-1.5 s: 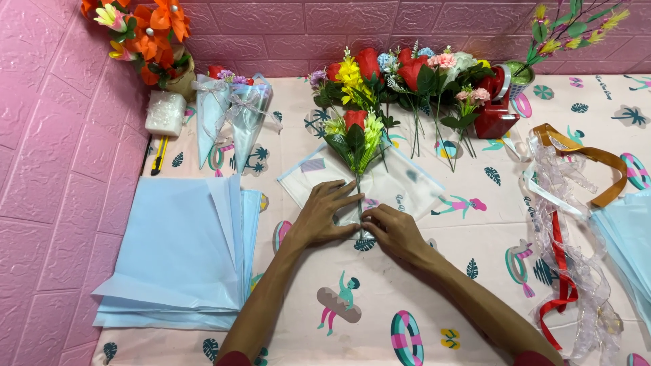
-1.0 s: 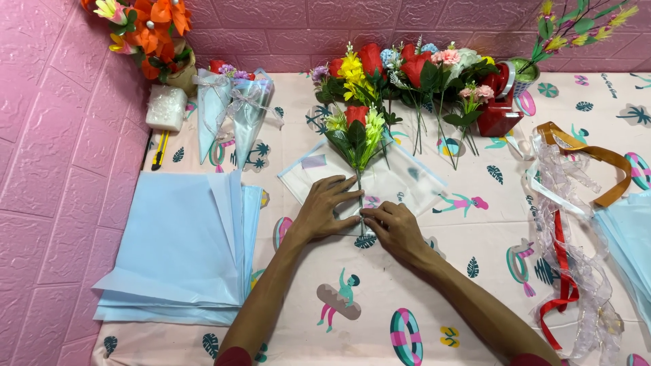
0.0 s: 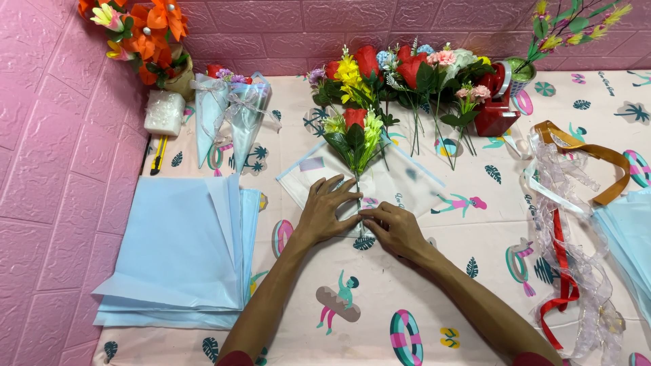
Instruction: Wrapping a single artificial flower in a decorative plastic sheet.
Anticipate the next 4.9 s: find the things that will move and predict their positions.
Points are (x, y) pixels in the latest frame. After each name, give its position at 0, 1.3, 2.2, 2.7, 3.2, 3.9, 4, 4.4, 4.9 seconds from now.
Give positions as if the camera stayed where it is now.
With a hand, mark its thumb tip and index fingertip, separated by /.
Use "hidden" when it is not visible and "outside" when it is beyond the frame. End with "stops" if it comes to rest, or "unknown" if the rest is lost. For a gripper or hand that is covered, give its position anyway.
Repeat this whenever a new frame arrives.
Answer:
right hand: (364, 219)/(361, 212) (360, 228)/(359, 210) (358, 232)/(358, 214) (360, 230)/(359, 210) (361, 228)/(362, 206) (511, 107)/(508, 111) (512, 109)/(505, 109) (531, 140)/(532, 143) (391, 182)/(417, 139)

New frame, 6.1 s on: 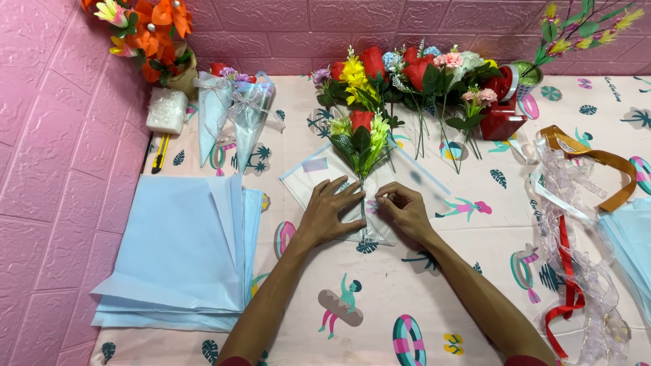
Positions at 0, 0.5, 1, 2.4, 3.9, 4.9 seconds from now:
right hand: (377, 198)/(374, 194) (372, 203)/(372, 179) (367, 206)/(366, 184) (365, 209)/(365, 186) (374, 209)/(362, 206) (379, 206)/(366, 205)

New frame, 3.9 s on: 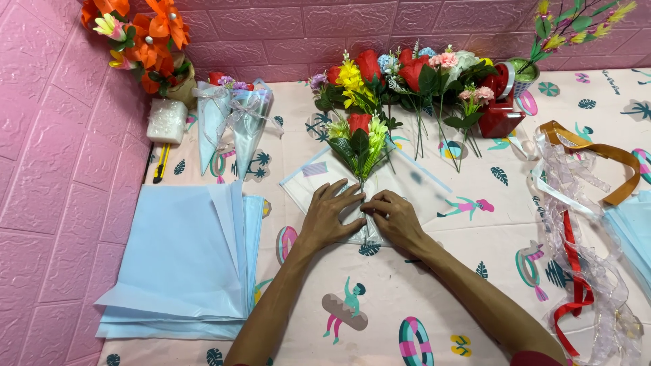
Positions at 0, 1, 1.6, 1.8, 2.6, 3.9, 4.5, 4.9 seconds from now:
left hand: (365, 221)/(365, 195) (369, 225)/(368, 198) (367, 224)/(369, 196) (367, 224)/(367, 191) (368, 225)/(366, 190) (354, 247)/(363, 220) (349, 242)/(352, 230) (347, 242)/(354, 240)
right hand: (375, 211)/(363, 208) (380, 208)/(367, 207) (379, 210)/(368, 210) (380, 208)/(369, 208) (378, 212)/(363, 209) (379, 205)/(372, 198) (366, 236)/(364, 234) (365, 247)/(359, 242)

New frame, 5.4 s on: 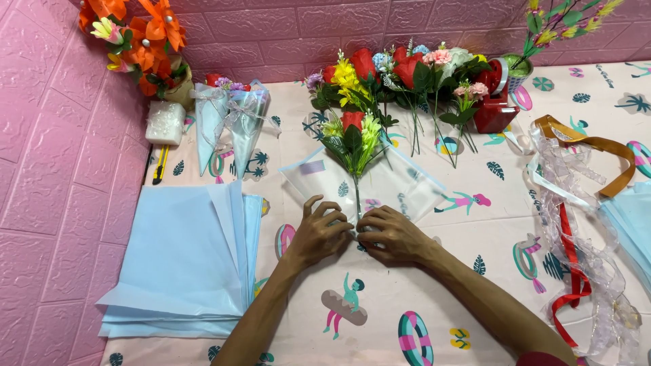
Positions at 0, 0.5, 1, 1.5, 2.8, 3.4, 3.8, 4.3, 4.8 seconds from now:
left hand: (345, 228)/(351, 229) (347, 217)/(360, 199) (350, 219)/(357, 208) (341, 238)/(341, 238) (351, 202)/(344, 175) (314, 176)/(302, 157) (293, 162)/(291, 153) (297, 166)/(304, 165) (323, 182)/(313, 171)
right hand: (361, 240)/(357, 242) (360, 241)/(354, 240) (360, 241)/(353, 239) (361, 240)/(355, 240) (362, 241)/(356, 240) (356, 231)/(355, 216) stops

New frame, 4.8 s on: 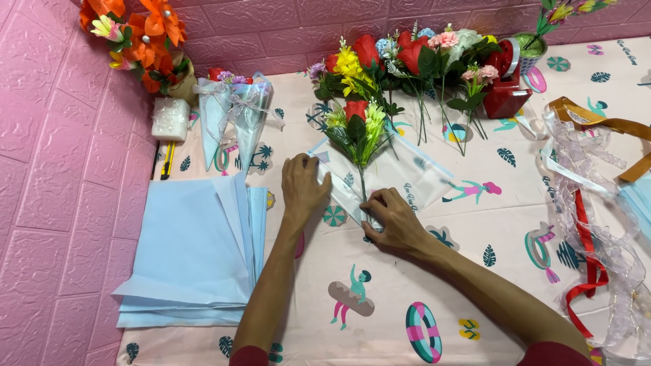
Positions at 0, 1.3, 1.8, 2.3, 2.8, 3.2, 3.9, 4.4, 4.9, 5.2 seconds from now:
left hand: (328, 174)/(317, 163) (355, 195)/(318, 160) (354, 194)/(318, 160) (349, 189)/(315, 157) (352, 194)/(315, 162) (355, 195)/(317, 162) stops
right hand: (362, 221)/(361, 207) (363, 222)/(361, 201) (362, 223)/(361, 201) (362, 223)/(361, 201) (360, 223)/(360, 202) (386, 226)/(377, 221) (531, 117)/(531, 121) (526, 82)/(535, 83) (532, 108)/(533, 106) (417, 141)/(430, 100)

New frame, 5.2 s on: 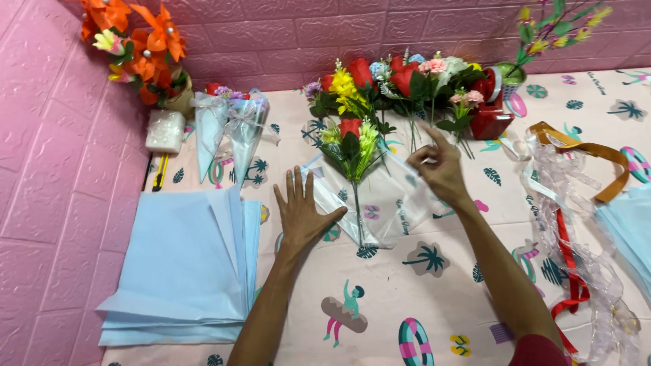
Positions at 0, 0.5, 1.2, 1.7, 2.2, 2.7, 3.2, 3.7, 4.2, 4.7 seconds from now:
right hand: (407, 160)/(419, 123) (353, 191)/(352, 188) (342, 196)/(342, 179) (339, 197)/(340, 186) (342, 197)/(341, 188) (338, 198)/(335, 196) (338, 198)/(336, 197) (340, 200)/(337, 198) (347, 205)/(337, 195) (356, 211)/(347, 208)

